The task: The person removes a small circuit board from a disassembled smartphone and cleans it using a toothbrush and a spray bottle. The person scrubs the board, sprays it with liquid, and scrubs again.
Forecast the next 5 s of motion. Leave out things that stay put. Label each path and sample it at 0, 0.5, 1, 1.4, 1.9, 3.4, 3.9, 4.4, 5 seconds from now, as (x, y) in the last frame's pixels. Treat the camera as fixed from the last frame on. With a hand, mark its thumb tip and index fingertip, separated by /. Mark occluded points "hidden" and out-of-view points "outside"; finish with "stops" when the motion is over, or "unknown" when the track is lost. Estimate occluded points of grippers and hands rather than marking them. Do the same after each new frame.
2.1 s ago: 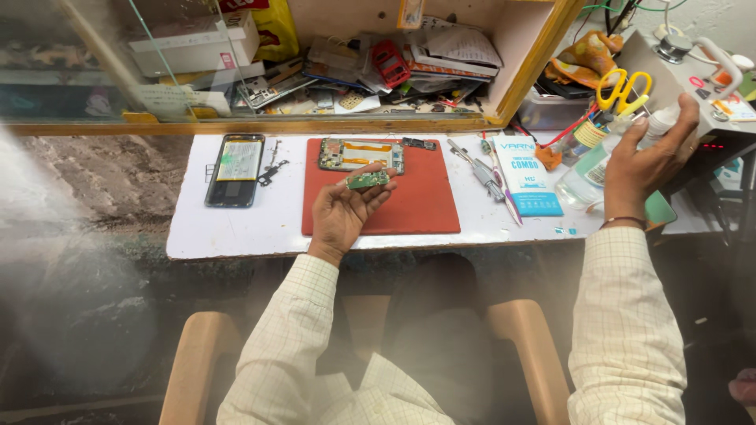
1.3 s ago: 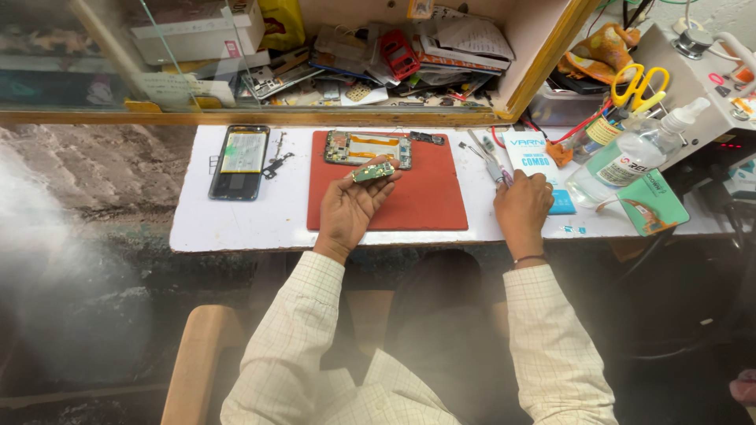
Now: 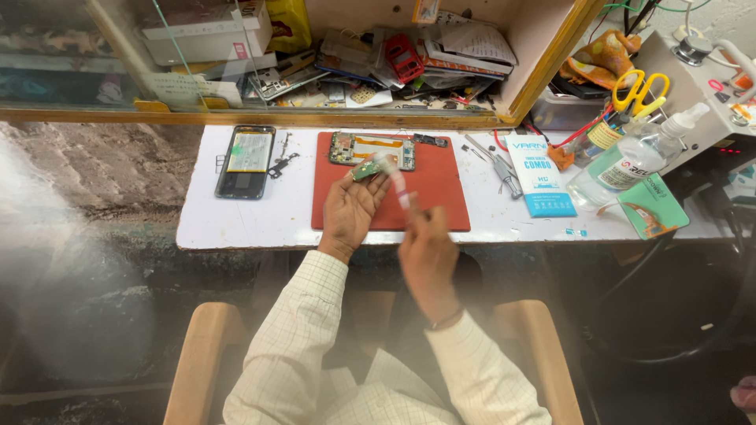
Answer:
small green circuit board: (369, 169) (371, 166) (370, 168) (376, 172) (404, 193) (378, 175) (375, 174) (376, 173) (377, 180)
white and purple toothbrush: (404, 199) (375, 215) (374, 214) (426, 189) (438, 163) (414, 211) (402, 218) (381, 221) (418, 205)
left hand: (349, 174)/(375, 154) (347, 174)/(374, 153) (346, 174)/(374, 155) (355, 175)/(384, 157) (404, 211)/(409, 167) (356, 173)/(387, 158) (353, 172)/(384, 157) (351, 175)/(381, 158) (352, 173)/(389, 165)
right hand: (405, 232)/(404, 198) (395, 234)/(392, 199) (392, 237)/(391, 200) (426, 205)/(424, 189) (414, 188)/(413, 181) (421, 235)/(424, 213) (410, 248)/(412, 222) (395, 251)/(395, 220) (420, 230)/(417, 212)

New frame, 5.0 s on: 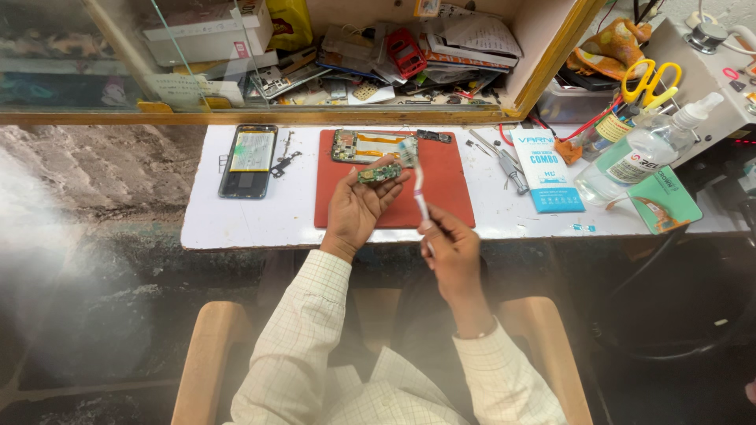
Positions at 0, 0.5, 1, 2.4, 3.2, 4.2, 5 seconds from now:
white and purple toothbrush: (421, 199) (436, 211) (434, 213) (409, 208) (388, 209) (413, 200) (381, 217)
right hand: (424, 225)/(421, 206) (438, 232)/(434, 216) (437, 236)/(433, 220) (415, 234)/(417, 210) (392, 240)/(393, 213) (417, 222)/(418, 199) (394, 245)/(390, 219)

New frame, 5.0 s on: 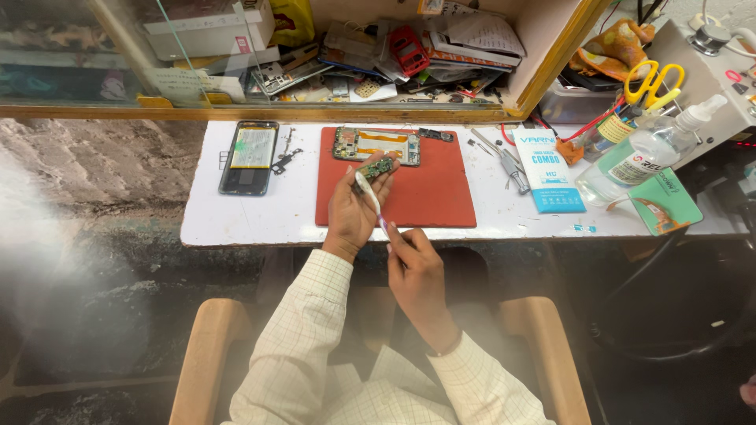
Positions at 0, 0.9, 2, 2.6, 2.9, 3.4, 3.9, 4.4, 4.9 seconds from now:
small green circuit board: (374, 170) (375, 172) (374, 172) (375, 172) (376, 171) (373, 174) (382, 175) (398, 182) (396, 189)
white and purple toothbrush: (382, 220) (409, 209) (407, 203) (404, 216) (375, 221) (393, 216) (495, 182) (500, 188) (500, 188)
left hand: (351, 169)/(381, 155) (352, 167)/(385, 156) (349, 167)/(382, 156) (352, 168)/(384, 154) (351, 169)/(382, 155) (348, 169)/(379, 153) (396, 178)/(379, 150) (419, 193)/(383, 153) (370, 158)/(405, 162)
right hand: (394, 247)/(390, 222) (417, 239)/(416, 216) (412, 233)/(413, 208) (409, 244)/(409, 217) (382, 255)/(382, 225) (404, 241)/(400, 220) (493, 194)/(499, 186) (423, 190)/(416, 182) (415, 185)/(408, 178)

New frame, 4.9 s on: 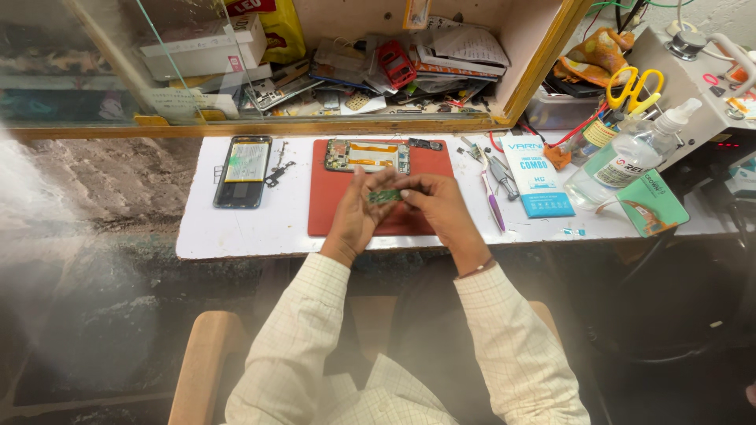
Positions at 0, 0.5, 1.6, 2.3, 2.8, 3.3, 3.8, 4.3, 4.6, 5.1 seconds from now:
small green circuit board: (385, 196) (393, 192) (392, 189) (372, 179) (370, 178) (373, 175) (376, 179) stops
clear plastic spray bottle: (624, 163) (624, 163) (624, 163) (624, 163) (609, 159) (634, 161) (394, 273) (374, 268) (388, 261) (395, 257)
left hand: (358, 167)/(393, 170) (376, 172)/(401, 174) (377, 190)/(390, 185) (349, 176)/(378, 165) (345, 174)/(368, 166) (349, 174)/(364, 170) (356, 181)/(370, 172) (354, 182)/(382, 169) stops
right hand: (404, 192)/(397, 186) (410, 185)/(409, 179) (407, 182)/(421, 170) (665, 109)/(741, 66) (651, 126)/(692, 98) (702, 128)/(698, 118) (400, 220)/(413, 185) (373, 210)/(378, 183) (390, 202)/(395, 172) (395, 197)/(399, 171)

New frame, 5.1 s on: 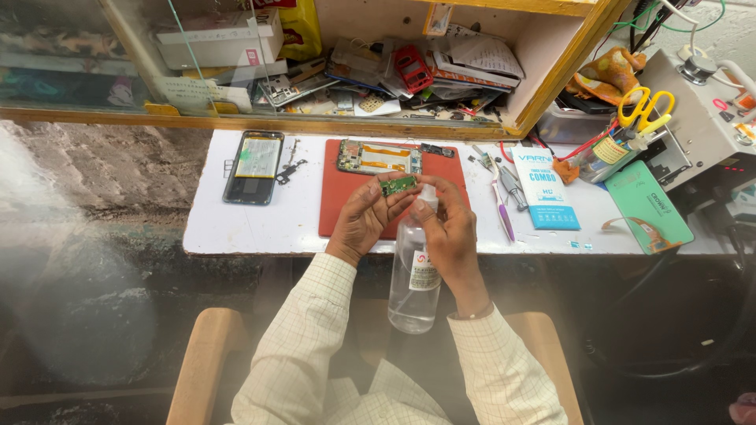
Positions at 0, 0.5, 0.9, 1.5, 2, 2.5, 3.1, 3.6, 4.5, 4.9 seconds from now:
small green circuit board: (398, 185) (397, 185) (395, 182) (382, 177) (379, 181) (380, 180) (376, 178) stops
white and purple toothbrush: (500, 202) (500, 202) (500, 202) (500, 202) (500, 202) (496, 195) (389, 224) (384, 225) (403, 210) (411, 204)
clear plastic spray bottle: (417, 266) (417, 271) (471, 254) (651, 179) (635, 170) stops
left hand: (375, 184)/(401, 175) (377, 183)/(402, 174) (372, 176)/(400, 171) (358, 172)/(392, 166) (359, 177)/(393, 163) (357, 174)/(391, 163) (353, 174)/(384, 162) stops
right hand: (417, 204)/(421, 178) (412, 209)/(418, 183) (489, 200)/(509, 172) (709, 141)/(751, 115) (674, 143)/(717, 122) (485, 202)/(497, 189) (395, 256)/(393, 228) (392, 249)/(389, 221) (411, 236)/(407, 209) (419, 232)/(415, 206)

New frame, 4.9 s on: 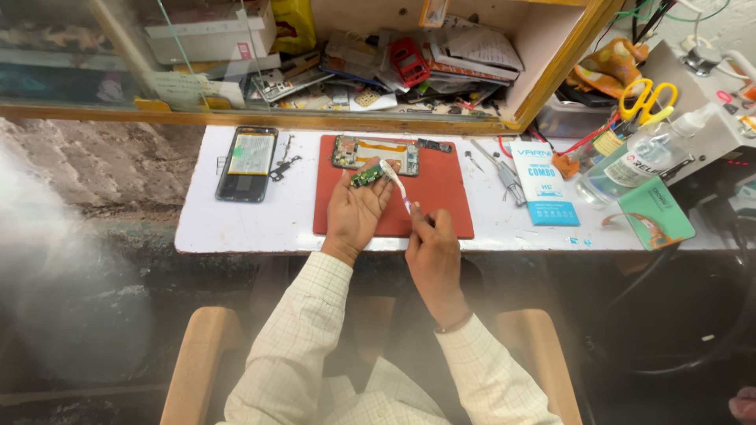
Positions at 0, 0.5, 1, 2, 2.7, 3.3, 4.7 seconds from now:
small green circuit board: (367, 176) (369, 174) (368, 174) (371, 175) (369, 175) (365, 180) (396, 188)
white and purple toothbrush: (406, 203) (403, 202) (393, 211) (386, 216) (373, 223) (403, 209) (416, 204)
left hand: (346, 172)/(379, 158) (347, 171)/(380, 158) (349, 171)/(378, 155) (346, 173)/(375, 160) (345, 176)/(375, 160) (343, 175)/(376, 161) (371, 186)/(402, 170)
right hand: (415, 231)/(411, 205) (413, 226)/(409, 200) (394, 239)/(396, 213) (396, 246)/(392, 216) (386, 254)/(382, 224) (407, 241)/(403, 213) (409, 194)/(407, 182)

